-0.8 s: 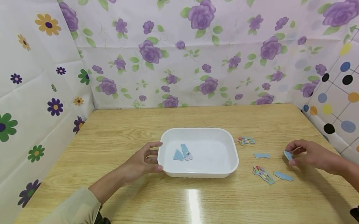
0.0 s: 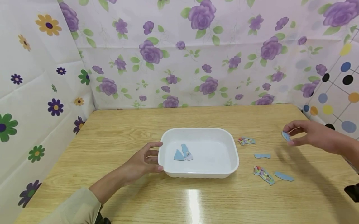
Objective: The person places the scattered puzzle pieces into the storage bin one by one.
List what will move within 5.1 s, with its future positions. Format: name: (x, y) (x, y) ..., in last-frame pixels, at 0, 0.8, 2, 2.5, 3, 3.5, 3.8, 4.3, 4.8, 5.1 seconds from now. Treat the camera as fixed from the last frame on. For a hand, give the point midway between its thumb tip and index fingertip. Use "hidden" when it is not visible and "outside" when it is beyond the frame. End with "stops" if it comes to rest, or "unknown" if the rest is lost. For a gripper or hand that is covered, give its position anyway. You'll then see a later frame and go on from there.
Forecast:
small blue puzzle piece: (286, 137) (266, 127) (243, 118) (230, 121) (217, 129) (205, 137) (197, 142) (197, 157) stops
right hand: (278, 136) (261, 127) (239, 118) (226, 121) (214, 130) (202, 138) (195, 143) (199, 139) (215, 129) (223, 125)

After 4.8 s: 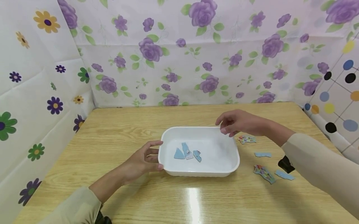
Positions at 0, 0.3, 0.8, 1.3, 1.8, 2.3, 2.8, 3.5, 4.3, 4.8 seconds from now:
right hand: (215, 127) (224, 124) (237, 122) (251, 124) (250, 131) (243, 135) (242, 138) (243, 139) (245, 137) (247, 140)

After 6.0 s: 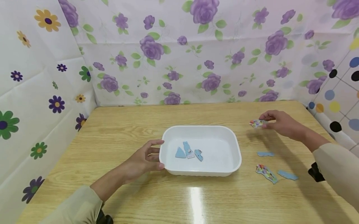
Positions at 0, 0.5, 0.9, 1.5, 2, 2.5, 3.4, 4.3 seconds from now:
multicolored puzzle piece: (258, 123) (258, 119) (252, 116) (232, 122) (226, 125) (220, 129) (210, 139) (210, 151)
right hand: (255, 122) (255, 117) (249, 115) (231, 120) (224, 123) (218, 127) (210, 136) (208, 137)

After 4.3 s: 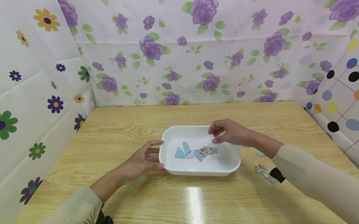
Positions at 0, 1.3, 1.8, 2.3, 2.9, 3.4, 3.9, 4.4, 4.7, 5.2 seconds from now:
right hand: (208, 137) (227, 128) (237, 127) (246, 130) (257, 141) (260, 147) (262, 151) stops

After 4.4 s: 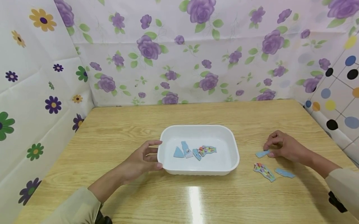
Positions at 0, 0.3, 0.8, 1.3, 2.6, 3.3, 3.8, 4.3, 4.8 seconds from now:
narrow blue puzzle piece: (263, 154) (263, 154) (263, 154) (264, 154) (266, 148) (263, 134) (259, 124) (257, 121) (249, 118)
right hand: (262, 151) (262, 151) (262, 151) (262, 152) (265, 146) (263, 134) (260, 123) (257, 120) (250, 117)

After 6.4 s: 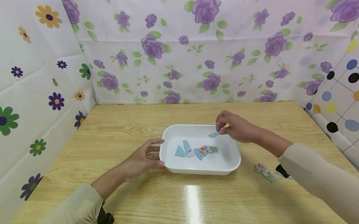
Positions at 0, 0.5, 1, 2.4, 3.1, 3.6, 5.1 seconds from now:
narrow blue puzzle piece: (214, 134) (201, 141) (185, 158) (186, 167) stops
right hand: (216, 132) (203, 139) (188, 152) (226, 133) (261, 139) (275, 151) (276, 170)

